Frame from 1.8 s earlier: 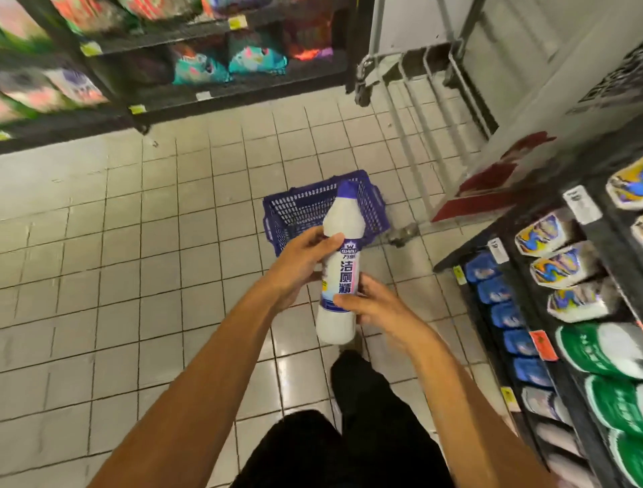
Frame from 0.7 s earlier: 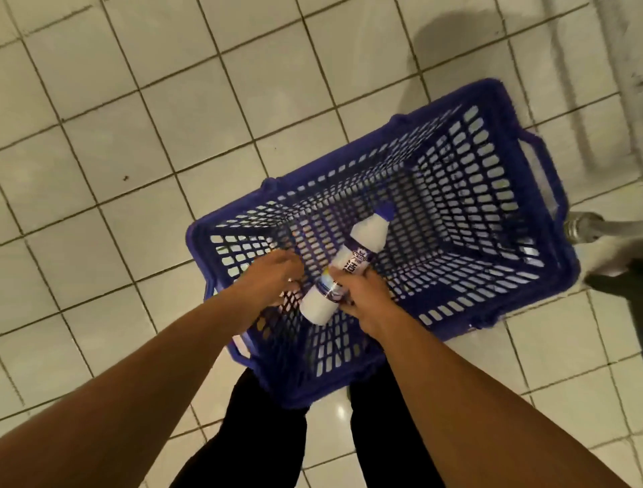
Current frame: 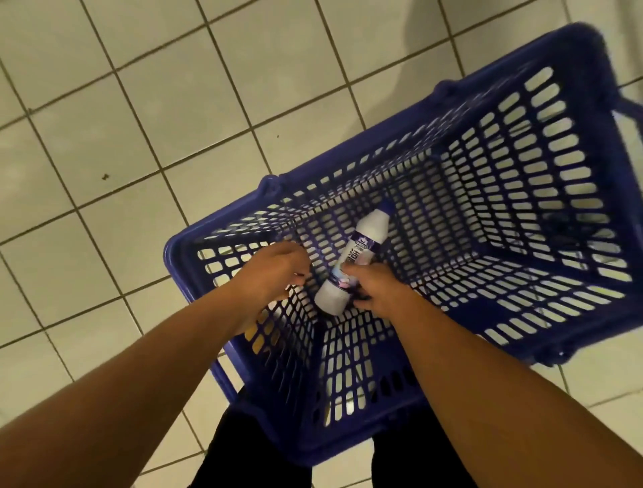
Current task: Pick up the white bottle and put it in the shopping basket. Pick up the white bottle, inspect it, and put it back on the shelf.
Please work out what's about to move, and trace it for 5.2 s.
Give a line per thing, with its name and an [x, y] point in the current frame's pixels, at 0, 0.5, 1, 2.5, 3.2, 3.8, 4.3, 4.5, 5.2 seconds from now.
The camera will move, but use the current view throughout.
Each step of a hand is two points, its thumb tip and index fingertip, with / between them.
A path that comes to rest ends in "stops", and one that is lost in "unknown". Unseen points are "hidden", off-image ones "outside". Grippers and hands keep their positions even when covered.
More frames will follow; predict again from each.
white toilet cleaner bottle with blue cap: [354, 259] [404, 308] [404, 308] hidden hidden hidden hidden hidden hidden

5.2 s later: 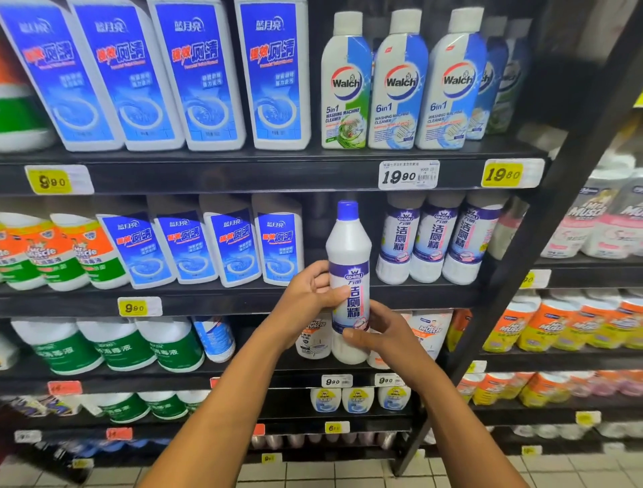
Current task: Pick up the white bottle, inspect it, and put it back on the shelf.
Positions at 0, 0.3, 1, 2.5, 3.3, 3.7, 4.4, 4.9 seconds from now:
white toilet cleaner bottle with blue cap: [349, 284] [333, 284] [322, 286] [357, 279] [352, 288] [357, 290] [377, 288] [365, 295]
left hand: [348, 290]/[346, 269] [335, 293]/[332, 265] [322, 293]/[324, 268] [353, 245]/[351, 265] [351, 276]/[350, 271] [360, 279]/[349, 269] [367, 263]/[369, 254] [376, 276]/[359, 260]
right hand: [341, 331]/[341, 306] [325, 334]/[329, 304] [309, 341]/[316, 308] [372, 259]/[345, 280] [350, 319]/[342, 300] [350, 339]/[345, 309] [391, 327]/[343, 315] [364, 336]/[345, 313]

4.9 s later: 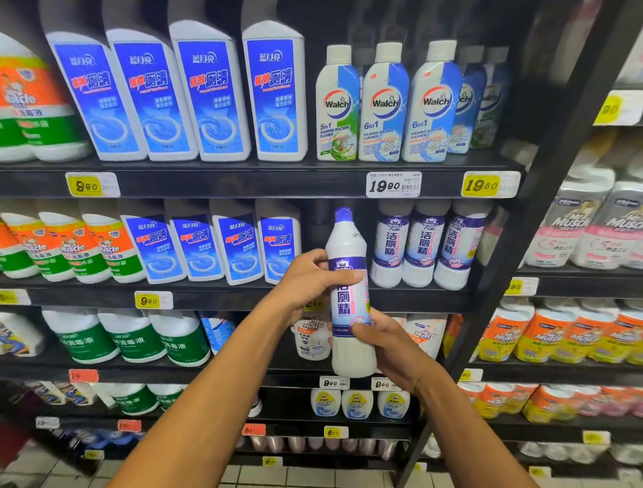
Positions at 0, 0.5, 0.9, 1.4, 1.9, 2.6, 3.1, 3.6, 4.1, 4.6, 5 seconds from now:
white toilet cleaner bottle with blue cap: [349, 292] [351, 293] [352, 286] [356, 266] [353, 263] [359, 247] [362, 219] [354, 204] [361, 188] [366, 196] [381, 216]
left hand: [361, 275]/[347, 261] [354, 268]/[348, 260] [358, 277]/[350, 249] [361, 284]/[365, 222] [357, 262]/[357, 218] [359, 197]/[355, 203] [374, 153]/[373, 173] [360, 159]/[358, 136] [368, 158]/[362, 110] [371, 193]/[375, 142] [378, 244]/[400, 165]
right hand: [345, 328]/[335, 310] [347, 331]/[333, 308] [345, 335]/[339, 300] [345, 319]/[344, 277] [347, 322]/[341, 273] [374, 258]/[338, 260] [381, 186]/[334, 194] [358, 247]/[338, 238] [353, 261]/[347, 221] [353, 273]/[354, 225] [361, 272]/[361, 218]

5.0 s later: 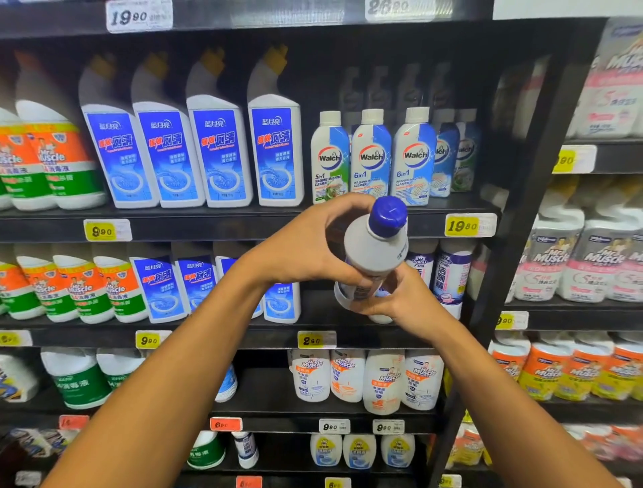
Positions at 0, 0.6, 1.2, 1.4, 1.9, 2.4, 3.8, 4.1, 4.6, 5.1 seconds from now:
white toilet cleaner bottle with blue cap: [370, 257] [353, 263] [340, 309] [341, 300] [345, 308] [345, 277] [360, 278] stops
left hand: [366, 283]/[383, 213] [362, 270]/[345, 233] [338, 309]/[345, 282] [338, 299]/[341, 276] [344, 298]/[349, 285] [344, 263]/[346, 264] [339, 269]/[329, 253] [365, 269]/[368, 261] [365, 272]/[367, 262] [371, 269]/[370, 259]
right hand: [354, 308]/[353, 258] [334, 322]/[353, 283] [336, 366]/[335, 330] [331, 351]/[343, 323] [326, 351]/[346, 326] [331, 305]/[350, 288] [389, 293]/[399, 290] [375, 296]/[391, 294] [375, 293]/[396, 289] [376, 297]/[398, 290]

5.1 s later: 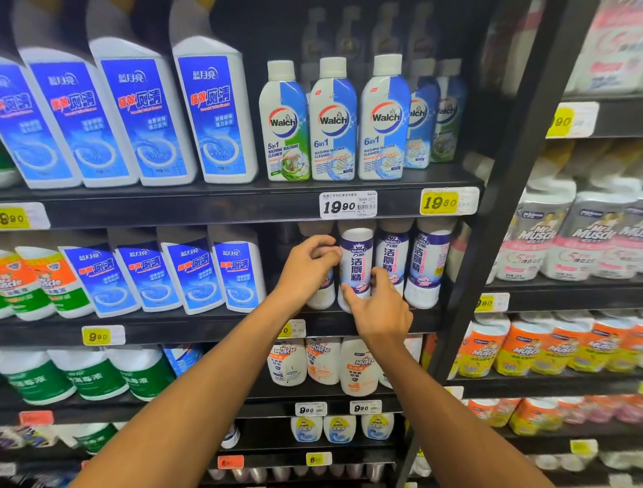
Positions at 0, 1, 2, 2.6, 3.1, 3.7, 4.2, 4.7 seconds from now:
white toilet cleaner bottle with blue cap: [356, 266] [360, 304] [349, 321] [296, 343] [320, 325] [356, 294] [341, 295] [345, 303]
left hand: [338, 253]/[338, 242] [362, 275]/[358, 276] [345, 261]/[346, 276] [308, 295]/[315, 290] [329, 323]/[328, 260] [356, 341]/[364, 235] [347, 311]/[345, 226] [349, 303]/[342, 232]
right hand: [346, 283]/[371, 274] [347, 328]/[369, 322] [348, 309]/[320, 310] [284, 390]/[281, 358] [306, 389]/[311, 339] [334, 340]/[343, 284] [328, 367]/[328, 310] [350, 376]/[331, 312]

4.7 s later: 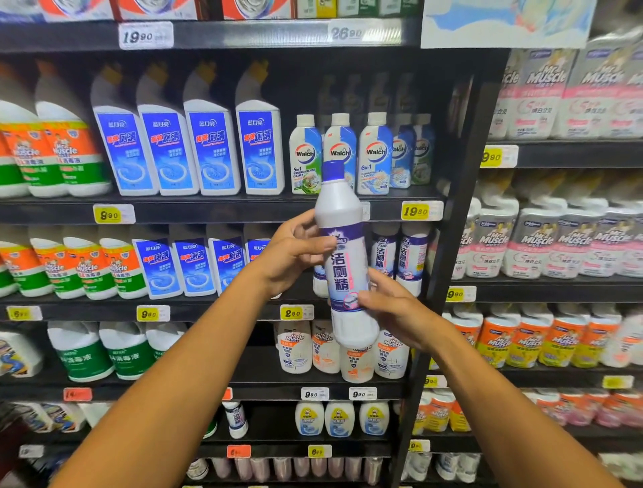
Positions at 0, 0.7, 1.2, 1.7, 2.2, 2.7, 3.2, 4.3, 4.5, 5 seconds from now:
white toilet cleaner bottle with blue cap: [345, 257] [352, 257] [347, 263] [362, 252] [361, 252] [363, 250] [363, 251] [337, 281] [350, 300] [360, 276]
left hand: [347, 251]/[344, 220] [357, 231]/[354, 223] [351, 237]/[353, 223] [364, 280]/[369, 219] [363, 270]/[366, 213] [366, 205]/[363, 211] [360, 204]/[361, 231] [339, 257]/[338, 242] [353, 271]/[353, 263] [360, 252]/[353, 250]
right hand: [347, 302]/[336, 276] [332, 306]/[360, 284] [341, 311]/[349, 284] [348, 292]/[359, 248] [348, 297]/[356, 252] [365, 281]/[351, 264] [373, 223]/[347, 240] [328, 321]/[340, 297] [342, 322]/[350, 309] [353, 287]/[360, 278]

